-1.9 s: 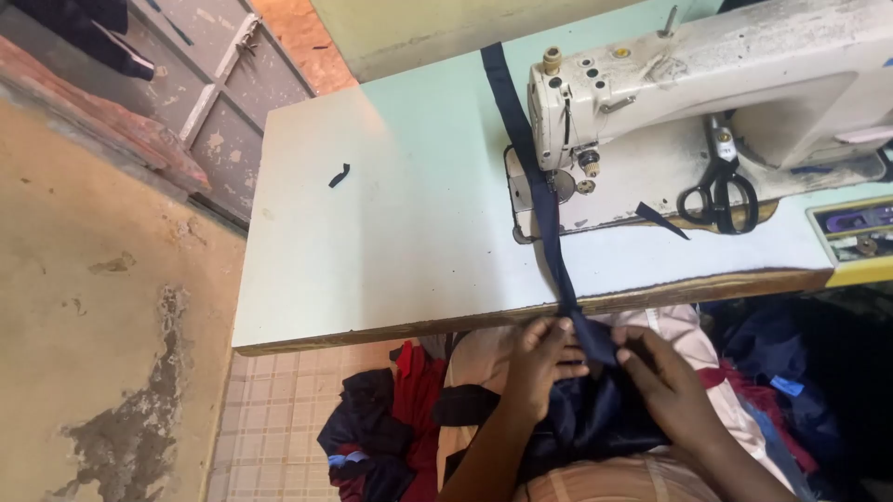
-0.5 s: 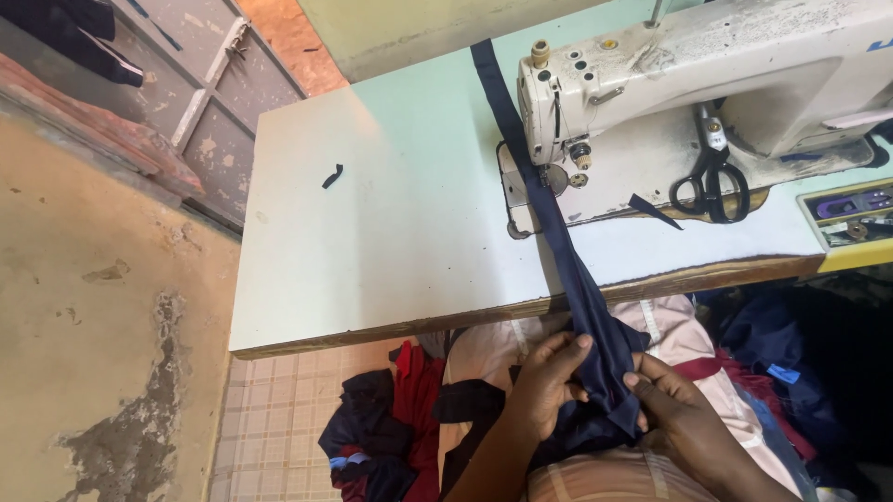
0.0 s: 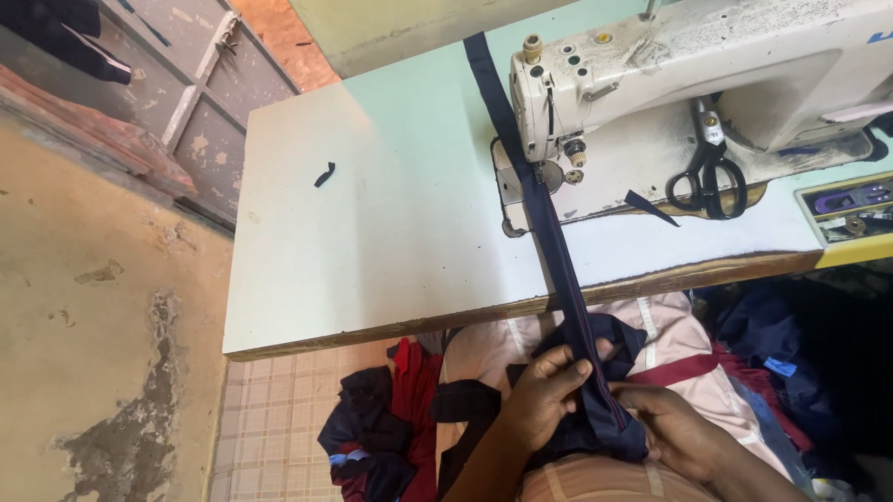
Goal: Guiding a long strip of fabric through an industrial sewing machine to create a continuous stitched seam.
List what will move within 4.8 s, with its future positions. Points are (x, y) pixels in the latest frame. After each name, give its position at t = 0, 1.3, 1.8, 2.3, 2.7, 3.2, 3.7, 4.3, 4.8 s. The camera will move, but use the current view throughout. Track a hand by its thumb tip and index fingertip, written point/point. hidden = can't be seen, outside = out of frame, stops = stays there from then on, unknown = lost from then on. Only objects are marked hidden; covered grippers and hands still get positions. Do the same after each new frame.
long navy fabric strip: (561, 265) (540, 222) (539, 224) (538, 215) (541, 235) (547, 256) (549, 261) (550, 246) (547, 224)
left hand: (589, 362)/(603, 347) (540, 251)/(546, 237) (546, 238)/(540, 207) (530, 174)/(519, 149) (542, 261)/(528, 295) (575, 325)/(569, 328) (575, 342)/(568, 353) (585, 347)/(583, 350) (550, 197)/(526, 180)
right hand: (610, 401)/(589, 402) (575, 362)/(563, 351) (570, 323)/(557, 311) (549, 236)/(541, 233) (590, 325)/(590, 323) (595, 354)/(577, 345) (618, 374)/(607, 368) (589, 348)/(571, 326) (573, 319)/(560, 300)

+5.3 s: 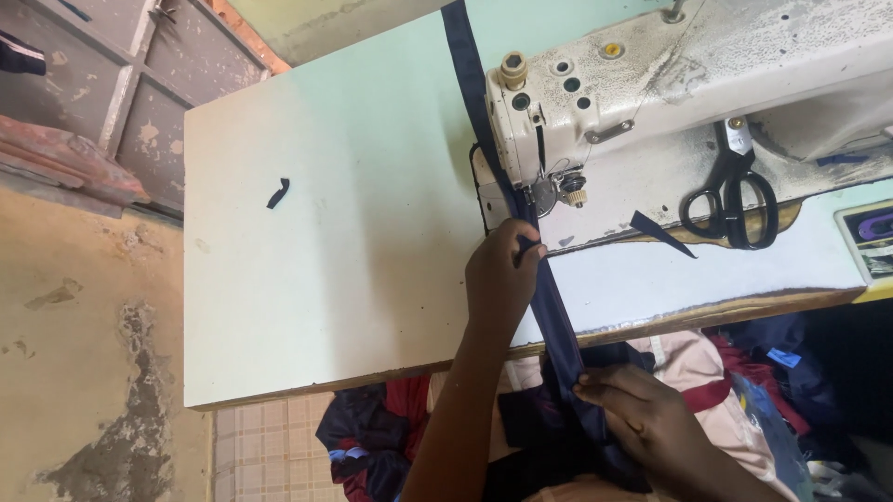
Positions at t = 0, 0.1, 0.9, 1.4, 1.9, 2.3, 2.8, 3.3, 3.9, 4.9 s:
long navy fabric strip: (544, 284) (544, 286) (541, 264) (530, 244) (533, 270) (533, 310) (546, 309) (558, 316) (550, 299) (544, 295)
left hand: (540, 250)/(536, 241) (540, 251)/(537, 243) (551, 288)/(534, 239) (523, 199)/(507, 153) (554, 309)/(522, 302) (538, 365)/(547, 372) (567, 391)/(562, 389) (589, 424)/(593, 426) (589, 431)/(572, 450) (527, 286)/(542, 273)
right hand: (601, 403)/(576, 391) (598, 402)/(573, 389) (593, 374)/(564, 359) (544, 280)/(533, 269) (595, 363)/(587, 357) (563, 491)/outside (570, 403)/(575, 410) (622, 453)/(598, 440) (600, 434)/(579, 410) (587, 417)/(568, 403)

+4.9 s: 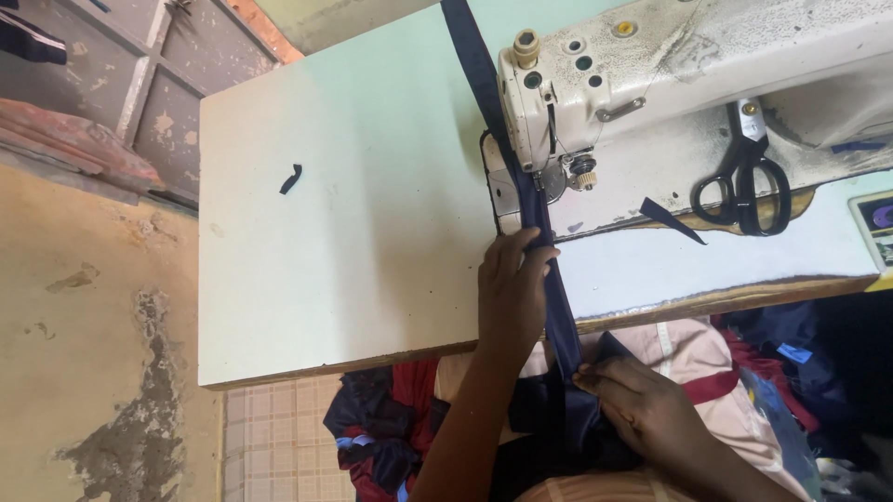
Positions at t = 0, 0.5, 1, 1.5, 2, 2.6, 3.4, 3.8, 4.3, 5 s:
long navy fabric strip: (553, 276) (549, 274) (545, 235) (543, 246) (541, 284) (561, 288) (591, 308) (571, 304) (560, 298) (549, 279)
left hand: (536, 267)/(551, 253) (557, 308)/(548, 258) (541, 214)/(527, 166) (512, 189)/(493, 166) (546, 351)/(557, 373) (593, 391)/(589, 402) (658, 388)/(650, 373) (616, 410)/(604, 415) (598, 420)/(597, 424) (543, 293)/(533, 259)
right hand: (594, 395)/(575, 381) (594, 380)/(572, 360) (564, 278)/(551, 265) (573, 235)/(558, 227) (560, 370)/(566, 375) (660, 363)/(660, 397) (770, 330)/(706, 338) (659, 427)/(669, 406) (627, 423)/(611, 389) (601, 426)/(585, 402)

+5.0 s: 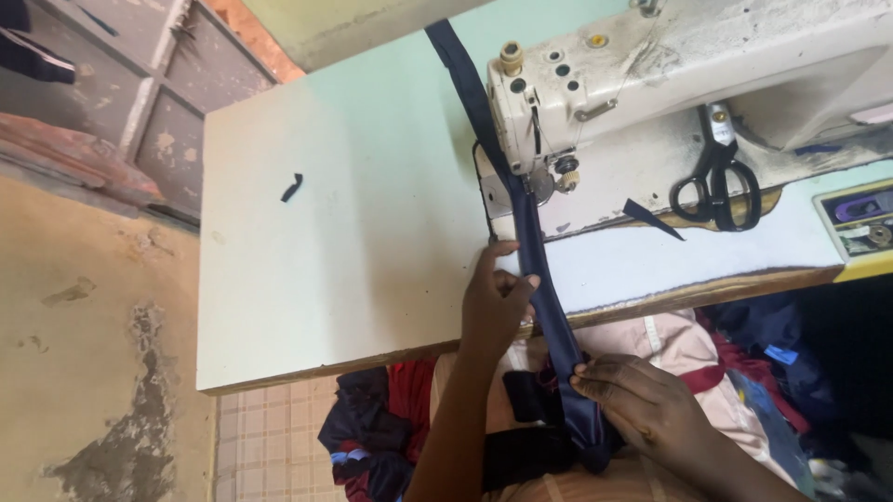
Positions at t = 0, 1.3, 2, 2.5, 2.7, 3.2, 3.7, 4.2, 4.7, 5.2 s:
long navy fabric strip: (537, 268) (538, 264) (532, 243) (553, 286) (556, 288) (561, 286) (553, 288) (546, 281) stops
left hand: (532, 281)/(522, 251) (546, 283)/(538, 246) (513, 173)/(503, 145) (538, 243)/(534, 233) (525, 252)/(530, 245) (598, 351)/(588, 350) (591, 395)/(597, 391) (590, 398)/(586, 407) (544, 261)/(519, 220) (536, 270)/(542, 261)
right hand: (589, 404)/(573, 381) (579, 365)/(559, 347) (541, 237)/(527, 231) (589, 366)/(598, 375) (608, 383)/(575, 385) (610, 363)/(609, 356) (616, 430)/(584, 404) (595, 394)/(575, 369) (581, 384)/(568, 365) (591, 385)/(570, 369)

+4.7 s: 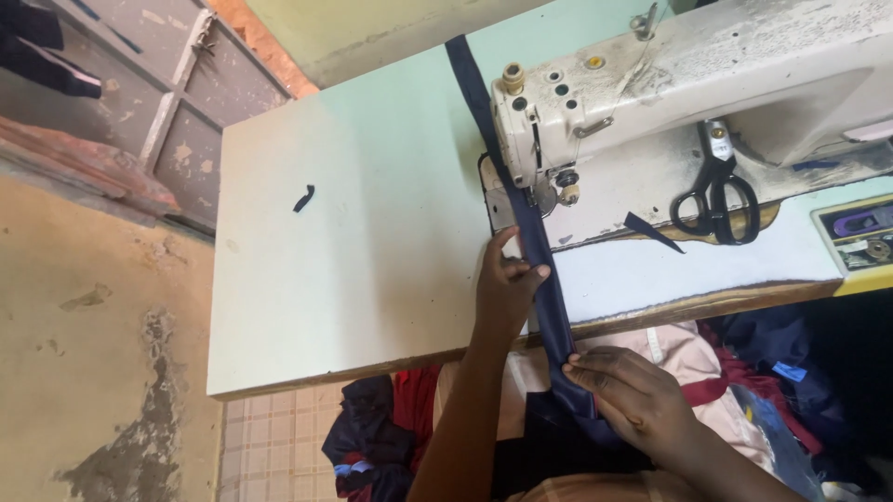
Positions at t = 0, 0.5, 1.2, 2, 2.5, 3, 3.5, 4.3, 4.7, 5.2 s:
long navy fabric strip: (544, 284) (547, 290) (534, 248) (550, 287) (564, 313) (580, 324) (561, 309) (545, 312) (546, 306) (538, 285)
left hand: (543, 271)/(520, 231) (536, 279)/(542, 271) (538, 251)/(527, 223) (505, 227)/(528, 195) (555, 307)/(556, 305) (546, 313)/(550, 314) (576, 389)/(579, 381) (580, 399)/(579, 392) (591, 419)/(591, 419) (547, 344)/(555, 356)
right hand: (579, 390)/(566, 371) (590, 392)/(569, 377) (567, 321)/(551, 308) (641, 288)/(626, 272) (589, 358)/(598, 375) unknown

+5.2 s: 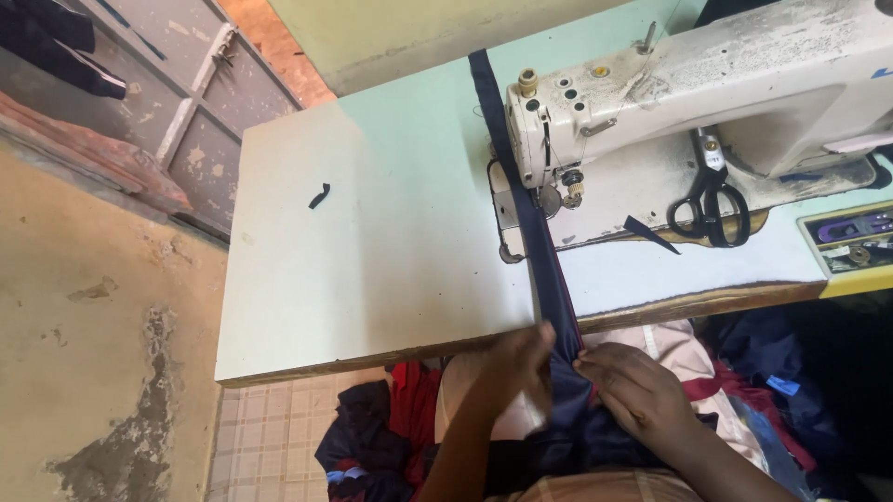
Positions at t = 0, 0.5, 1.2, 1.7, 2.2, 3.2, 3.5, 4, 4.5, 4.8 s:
long navy fabric strip: (547, 273) (544, 263) (555, 271) (544, 243) (552, 254) (555, 290) (543, 295) (554, 294) (547, 288) (548, 278)
left hand: (554, 330)/(561, 345) (543, 272)/(528, 247) (575, 306)/(557, 258) (560, 251)/(543, 215) (554, 225)/(524, 186) (558, 332)/(540, 340) (578, 391)/(577, 386) (596, 406)/(595, 409) (579, 401)/(578, 408) (563, 350)/(550, 375)
right hand: (597, 388)/(579, 368) (598, 390)/(583, 369) (590, 384)/(575, 373) (576, 321)/(563, 311) (580, 266)/(573, 262) (607, 396)/(591, 388) (591, 404)/(589, 402) (594, 427)/(581, 443) (580, 403)/(569, 382) (581, 390)/(569, 377)

